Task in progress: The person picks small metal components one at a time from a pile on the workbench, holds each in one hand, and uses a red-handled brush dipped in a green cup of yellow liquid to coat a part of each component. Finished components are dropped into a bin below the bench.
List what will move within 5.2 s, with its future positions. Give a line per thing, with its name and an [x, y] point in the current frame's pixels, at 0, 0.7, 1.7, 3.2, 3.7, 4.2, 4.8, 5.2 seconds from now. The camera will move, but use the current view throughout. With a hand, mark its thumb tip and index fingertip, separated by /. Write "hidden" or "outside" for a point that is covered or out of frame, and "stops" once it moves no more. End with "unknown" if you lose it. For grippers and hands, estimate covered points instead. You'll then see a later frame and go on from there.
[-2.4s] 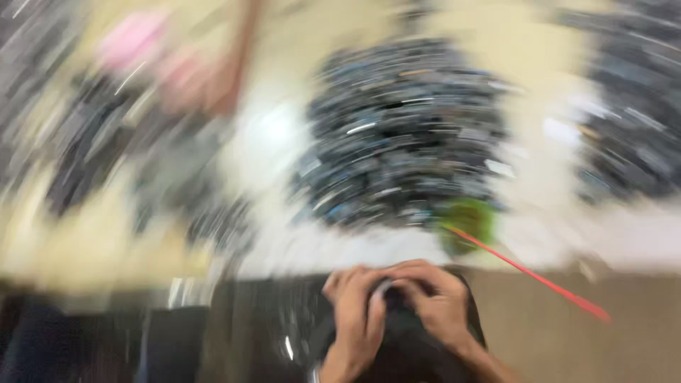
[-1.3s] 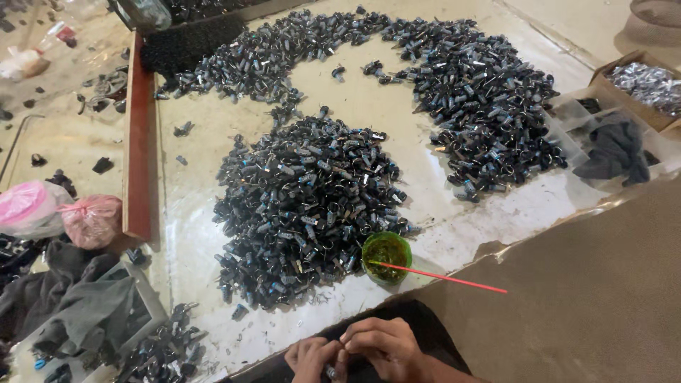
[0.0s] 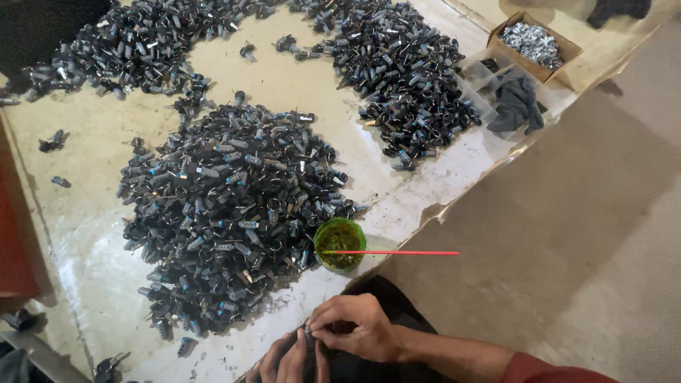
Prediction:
red-handled brush: [389, 252] [390, 253] [363, 286] [380, 256] stops
lock cylinder with black key: [309, 334] [263, 355] [296, 334] hidden hidden hidden hidden hidden
lock cylinder with black key: hidden hidden hidden [211, 365] [233, 364] [257, 363] [328, 340] [318, 344]
left hand: [316, 342]/[300, 334] [273, 349]/[254, 343] [308, 338]/[286, 331] [214, 369]/[199, 366] [158, 337]/[141, 345] [242, 362]/[255, 341] [331, 352]/[310, 342] [325, 352]/[305, 341]
right hand: [317, 334]/[316, 327] [382, 260]/[382, 253] [404, 260]/[395, 273] [304, 337]/[290, 302] [324, 340]/[317, 334] [330, 338]/[326, 334] [341, 329]/[340, 323] [375, 270]/[380, 264]

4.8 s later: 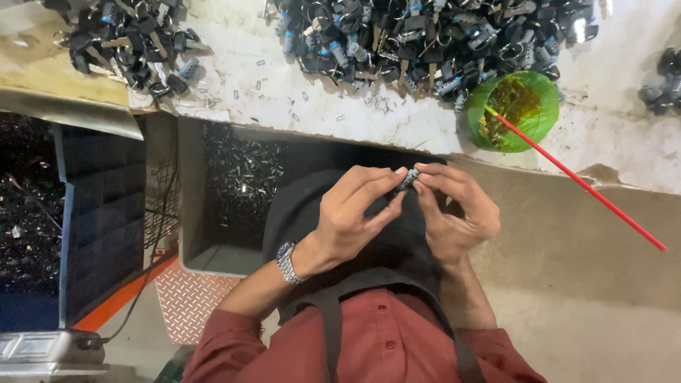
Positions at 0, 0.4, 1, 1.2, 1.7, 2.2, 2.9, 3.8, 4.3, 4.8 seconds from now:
red-handled brush: [576, 178] [576, 178] [525, 193] [510, 192] [529, 195] [581, 165] stops
lock cylinder with black key: [406, 181] [401, 178] [408, 165] [408, 164] [402, 161] hidden hidden hidden hidden hidden
lock cylinder with black key: hidden hidden hidden hidden hidden hidden [289, 60] [366, 140] [399, 167] [406, 175]
left hand: [400, 192]/[399, 171] [396, 188]/[397, 165] [405, 176]/[403, 151] [407, 176]/[406, 148] [405, 171]/[401, 145] [333, 151]/[335, 132] [304, 63]/[273, 45] [370, 155]/[361, 127] [399, 180]/[393, 157] [401, 183]/[399, 164]
right hand: [420, 181]/[429, 178] [511, 170]/[520, 169] [564, 206]/[537, 196] [546, 207]/[523, 195] [556, 206]/[535, 197] [553, 164]/[536, 164] [387, 159]/[405, 115] [410, 128]/[410, 121] [414, 167]/[421, 161] [433, 169]/[443, 166]

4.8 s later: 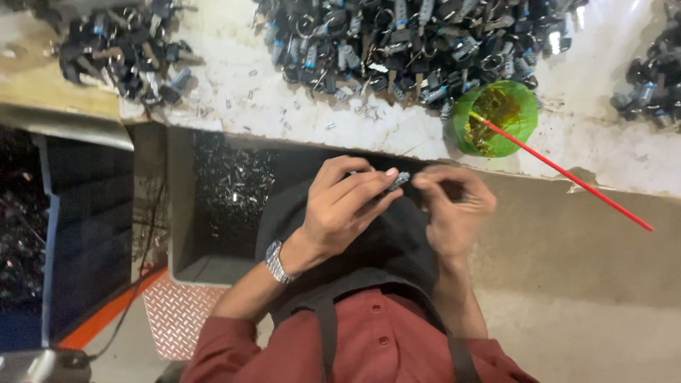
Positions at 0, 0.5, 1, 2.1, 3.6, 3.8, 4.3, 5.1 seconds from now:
red-handled brush: [561, 171] [568, 199] [500, 195] [550, 184] stops
lock cylinder with black key: [396, 182] [394, 166] [394, 168] hidden hidden hidden hidden hidden
lock cylinder with black key: hidden hidden hidden hidden [393, 172] [394, 173] [393, 175] [400, 190]
left hand: [391, 190]/[389, 172] [391, 180]/[389, 157] [391, 181]/[386, 158] [334, 77]/[343, 52] [386, 186]/[393, 161] [386, 185]/[397, 167] [389, 184]/[395, 159] [400, 201]/[399, 180]
right hand: [421, 175]/[431, 172] [603, 220]/[573, 202] [540, 209]/[518, 195] [402, 164]/[406, 148] [403, 179]/[409, 170] [398, 183]/[404, 176] [416, 182]/[417, 171] [414, 187]/[422, 184]

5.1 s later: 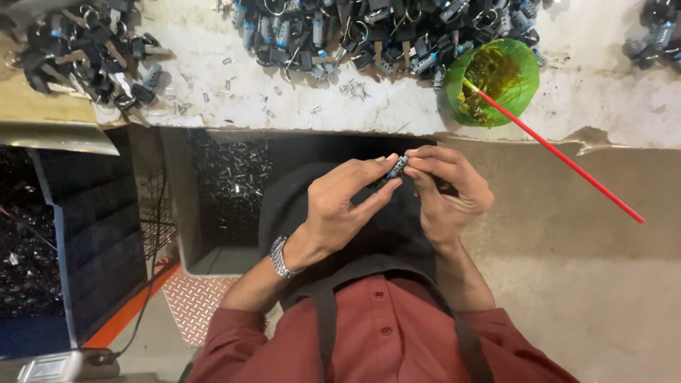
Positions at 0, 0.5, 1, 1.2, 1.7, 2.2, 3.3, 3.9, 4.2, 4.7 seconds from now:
red-handled brush: [553, 151] [553, 151] [513, 152] [489, 153] [507, 162] [561, 141] stops
lock cylinder with black key: [395, 169] [387, 162] [392, 144] [398, 143] [396, 148] hidden hidden hidden hidden hidden
lock cylinder with black key: hidden hidden hidden hidden hidden hidden [295, 50] [396, 147] [400, 146] [380, 130]
left hand: [395, 181]/[391, 159] [384, 173]/[382, 149] [391, 155]/[385, 130] [396, 159]/[390, 133] [395, 161]/[388, 139] [307, 111]/[313, 81] [309, 58]/[294, 39] [394, 163]/[392, 143] [387, 164]/[391, 147] [377, 142]/[377, 119]
right hand: [409, 164]/[417, 160] [519, 150]/[528, 134] [556, 165]/[535, 154] [529, 162]/[510, 156] [553, 168]/[527, 164] [520, 134]/[505, 143] [399, 149]/[396, 138] [412, 147]/[418, 138] [412, 152]/[420, 145] [545, 141]/[555, 119]

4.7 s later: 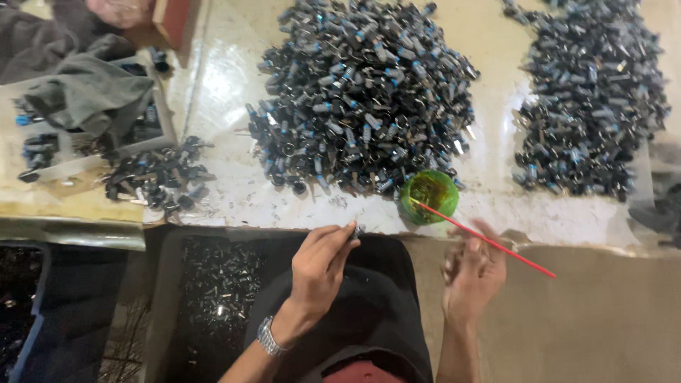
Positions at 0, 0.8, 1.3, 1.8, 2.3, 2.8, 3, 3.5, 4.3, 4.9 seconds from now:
red-handled brush: [482, 237] [437, 243] [432, 244] [431, 241] [433, 251] [465, 253] [442, 255] [480, 235] [485, 229] [485, 229]
left hand: [356, 242]/[354, 223] [361, 247]/[354, 228] [362, 244]/[355, 227] [362, 246]/[355, 229] [359, 248]/[349, 230] [361, 247]/[353, 231] [366, 248]/[358, 231] [302, 242]/[297, 226] [293, 204]/[285, 190] [285, 196]/[277, 190]
right hand: [474, 241]/[476, 227] [461, 251]/[445, 243] [457, 250]/[440, 242] [456, 248]/[439, 241] [457, 261]/[443, 252] [484, 265]/[471, 255] [470, 267]/[460, 257] [472, 229]/[465, 229] [342, 234]/[348, 204] [354, 217]/[355, 211]

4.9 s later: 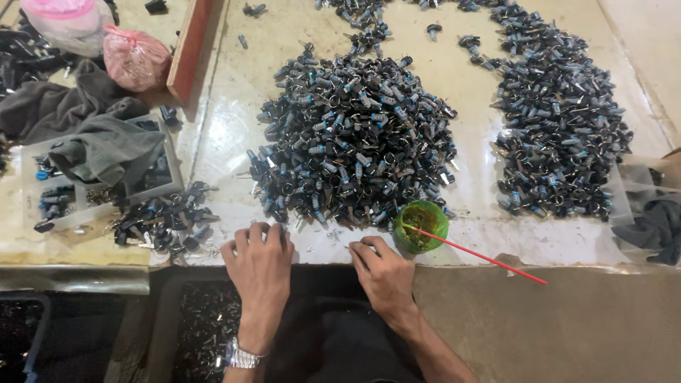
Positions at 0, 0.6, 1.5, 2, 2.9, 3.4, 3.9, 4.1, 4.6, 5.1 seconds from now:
red-handled brush: [475, 254] [475, 254] [475, 254] [475, 254] [434, 276] [445, 278] [485, 264] [473, 263] [474, 255] [474, 255]
lock cylinder with black key: hidden [275, 250] [355, 272] [356, 273] [350, 269] [350, 268] [299, 280] hidden hidden hidden
left hand: [285, 235]/[277, 229] [287, 252]/[275, 245] [354, 281]/[349, 266] [353, 283]/[349, 264] [352, 278]/[342, 261] [353, 278]/[343, 260] [305, 286]/[296, 274] [290, 293]/[283, 277] [292, 229]/[286, 218] [290, 226]/[278, 212]
right hand: [351, 251]/[351, 245] [353, 249]/[353, 244] [365, 272]/[368, 264] [415, 271]/[414, 271] [457, 288]/[447, 278] [466, 287]/[456, 281] [509, 277]/[497, 268] [470, 265]/[461, 270] [337, 278]/[340, 244] [332, 277]/[336, 241]

